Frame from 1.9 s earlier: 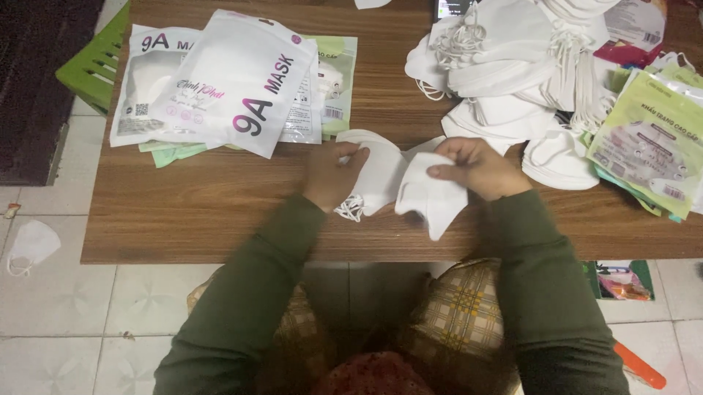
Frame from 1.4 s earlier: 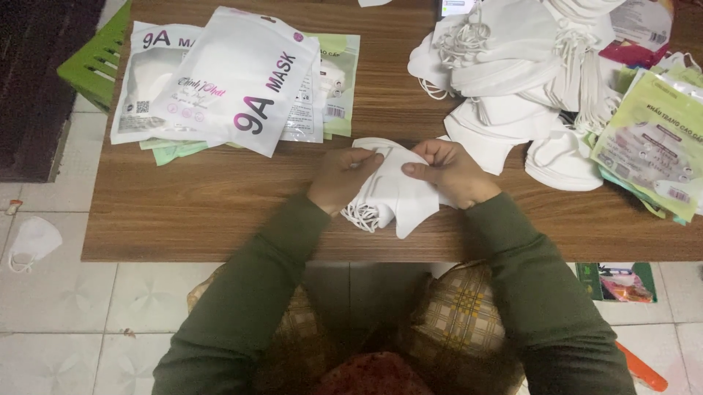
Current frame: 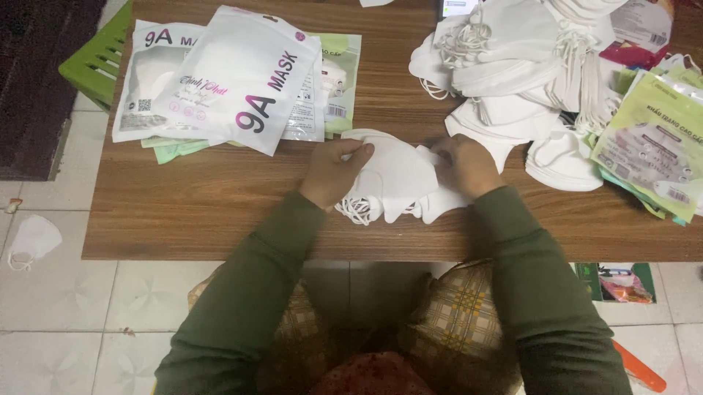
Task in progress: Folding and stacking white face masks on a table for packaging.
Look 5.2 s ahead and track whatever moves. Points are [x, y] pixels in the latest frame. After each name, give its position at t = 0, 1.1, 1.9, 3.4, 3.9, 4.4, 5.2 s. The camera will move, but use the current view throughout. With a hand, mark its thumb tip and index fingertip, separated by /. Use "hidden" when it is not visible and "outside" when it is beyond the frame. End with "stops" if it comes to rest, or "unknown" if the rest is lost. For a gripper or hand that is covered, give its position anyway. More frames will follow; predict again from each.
stack of folded white masks: [369, 181] [368, 180] [370, 180] [371, 186] [380, 168] stops
white face mask: [439, 191] [439, 194] [441, 197] [402, 185] [387, 168] stops
white face mask: hidden hidden hidden [423, 129] [426, 140] [433, 170] [458, 134]
left hand: [368, 142]/[369, 146] [369, 146]/[372, 149] [370, 147]/[371, 150] [372, 145]/[381, 164] [365, 141]/[360, 140] [366, 140]/[363, 140] [372, 145]/[368, 146]
right hand: [440, 168]/[433, 150] [438, 162]/[431, 148] [435, 162]/[432, 152] [403, 163]/[402, 159] [435, 152]/[440, 137] [428, 169]/[433, 143] [464, 125]/[478, 116]

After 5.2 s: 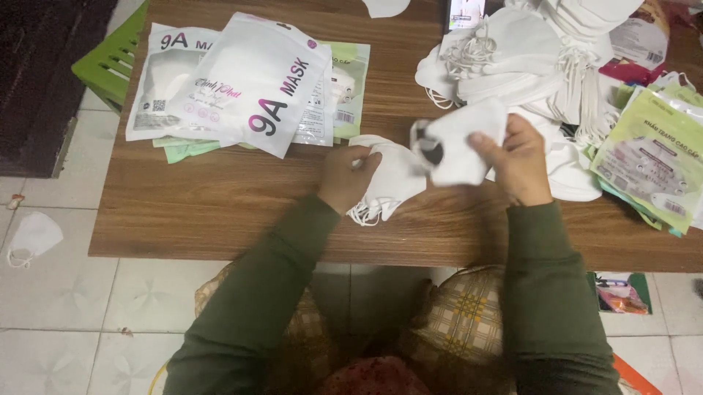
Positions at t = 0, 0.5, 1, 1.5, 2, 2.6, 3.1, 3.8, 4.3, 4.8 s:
stack of folded white masks: [389, 178] [384, 186] [398, 190] [395, 177] [389, 176] [390, 167] [381, 159] [382, 163] stops
white face mask: [464, 143] [406, 186] [404, 191] hidden hidden hidden hidden hidden hidden hidden
small bunch of white masks: [514, 42] [514, 42] [514, 42] [514, 42] [504, 38] [485, 84] [451, 164] stops
white face mask: hidden hidden hidden hidden hidden hidden hidden [442, 156] [422, 168] [456, 123]
left hand: [378, 151]/[374, 152] [385, 153]/[384, 157] [388, 162]/[384, 164] [385, 159]/[380, 153] [381, 159]/[376, 154] [376, 143]/[367, 143] [363, 134]/[361, 133] stops
right hand: [470, 134]/[483, 127] [405, 182]/[412, 178] [395, 191]/[403, 181] [530, 67]/[548, 51] [523, 53]/[576, 18] [518, 96]/[532, 85] [466, 148]/[465, 134] [462, 143]/[461, 125] [422, 169]/[435, 144] [475, 117]/[472, 110]

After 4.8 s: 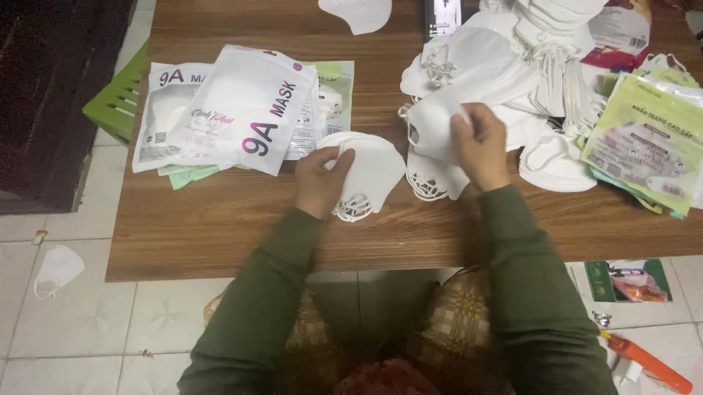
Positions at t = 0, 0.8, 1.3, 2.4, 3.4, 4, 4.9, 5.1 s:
stack of folded white masks: [370, 172] [373, 191] [378, 183] [383, 189] [387, 191] [373, 194] stops
white face mask: [439, 125] [398, 189] [383, 183] [389, 189] [392, 191] hidden hidden hidden
white face mask: hidden hidden [426, 156] [428, 159] [428, 149] [394, 184] [391, 189] [391, 190]
left hand: [347, 147]/[348, 147] [372, 163]/[372, 165] [364, 158]/[360, 158] [368, 165]/[364, 166] [368, 165]/[367, 166] [364, 162]/[367, 165] [364, 158]/[369, 164] [371, 164]/[368, 167]
right hand: [456, 118]/[453, 111] [398, 165]/[394, 171] [431, 153]/[431, 141] [431, 168]/[438, 128] [425, 148]/[444, 127] [397, 168]/[398, 152] [387, 181]/[394, 159] [384, 185]/[392, 158]

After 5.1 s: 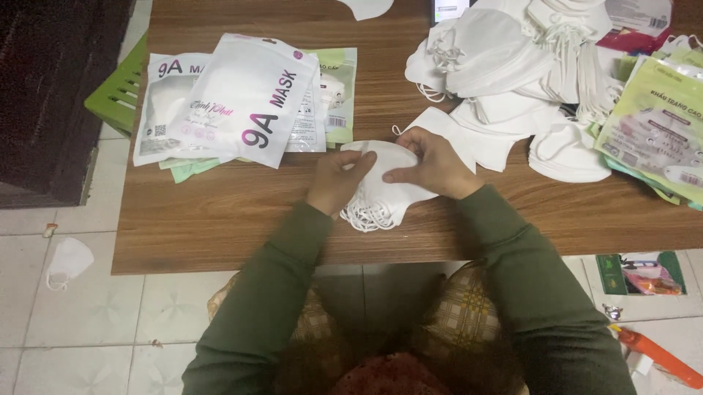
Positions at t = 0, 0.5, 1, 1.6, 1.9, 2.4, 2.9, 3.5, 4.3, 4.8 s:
stack of folded white masks: [381, 189] [390, 187] [396, 203] [381, 192] [374, 196] [377, 195] [372, 183] [378, 196] [369, 183] [373, 191]
white face mask: [395, 183] [396, 185] [403, 200] [397, 186] hidden hidden hidden hidden hidden hidden
white face mask: [439, 127] [430, 143] [430, 142] [445, 110] [433, 157] [397, 184] [387, 176] [393, 189] hidden hidden
white face mask: hidden hidden hidden [430, 146] [430, 146] [430, 146] [430, 146] [420, 162] [422, 132] [377, 186]
left hand: [375, 156]/[371, 160] [378, 163]/[371, 163] [382, 172]/[377, 173] [367, 161]/[364, 146] [359, 164]/[378, 159] [370, 154]/[374, 156] [358, 147]/[357, 148] [376, 159]/[372, 157] [349, 138]/[357, 136] [363, 145]/[373, 152]
right hand: [388, 178]/[396, 151] [440, 151]/[445, 128] [442, 153]/[462, 121] [478, 100]/[475, 96] [449, 127]/[443, 131] [405, 158]/[401, 161] [445, 155]/[463, 133] [435, 167]/[453, 146] [467, 111]/[473, 95] [407, 155]/[405, 151]

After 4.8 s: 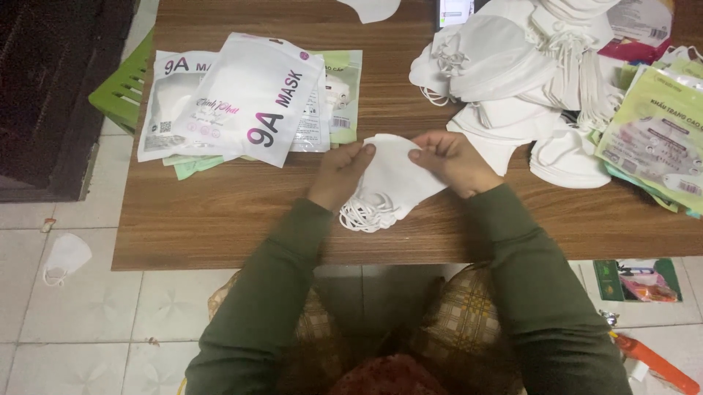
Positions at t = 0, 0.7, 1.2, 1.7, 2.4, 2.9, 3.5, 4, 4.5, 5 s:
stack of folded white masks: [387, 184] [391, 185] [388, 187] [364, 198] [415, 187] [421, 192] stops
thin stack of white masks: hidden hidden hidden [338, 127] [361, 155] [375, 171] [372, 170] [368, 185] [377, 190] [384, 185]
white face mask: hidden hidden hidden hidden hidden [440, 172] [422, 178] [393, 187] stops
left hand: [368, 144]/[376, 151] [369, 146]/[383, 166] [376, 153]/[383, 172] [293, 111]/[301, 106] [338, 124]/[344, 126] [355, 143]/[363, 143] [364, 148]/[369, 148] [371, 155]/[381, 158] [374, 162]/[381, 164] [366, 150]/[374, 156]
right hand: [411, 155]/[408, 151] [407, 162]/[406, 162] [405, 163]/[402, 158] [357, 202]/[351, 191] [440, 170]/[437, 156] [441, 171]/[446, 137] [432, 149]/[431, 140] [398, 162]/[399, 157] [392, 161]/[396, 154] [403, 155]/[404, 149]

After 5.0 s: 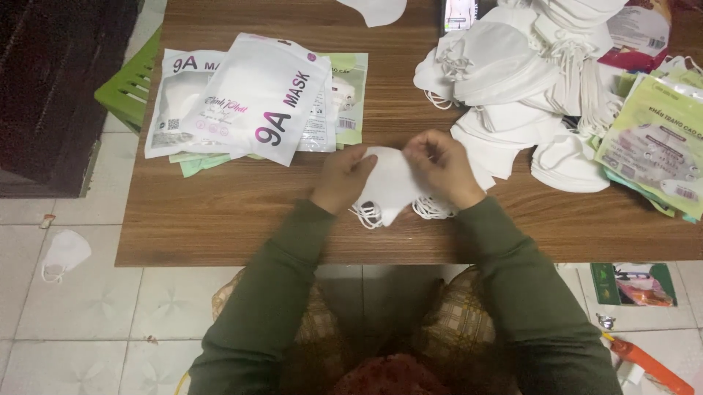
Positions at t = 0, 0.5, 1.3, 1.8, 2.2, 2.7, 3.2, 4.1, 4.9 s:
thin stack of white masks: [387, 184] [380, 174] [376, 172] [369, 190] [369, 191] [381, 172] [381, 174] [383, 175] [370, 191]
white face mask: [391, 184] [383, 173] [379, 170] hidden hidden hidden hidden hidden hidden
white face mask: hidden [439, 176] [447, 181] [398, 194] [398, 193] [384, 172] [385, 174] [385, 175] hidden
white face mask: hidden hidden hidden hidden hidden [441, 179] [441, 179] [440, 179] [398, 192]
left hand: [369, 150]/[377, 156] [360, 147]/[367, 141] [358, 143]/[359, 141] [375, 157]/[379, 153] [375, 156]/[384, 157] [363, 148]/[360, 141] [367, 151]/[365, 146] [368, 153]/[366, 146] [374, 161]/[380, 155]
right hand: [406, 155]/[407, 149] [425, 175]/[439, 152] [447, 155]/[446, 149] [393, 167]/[395, 161] [396, 164]/[398, 159] [435, 155]/[437, 145] [442, 174]/[444, 155] [444, 174]/[444, 162] [396, 173]/[398, 164]

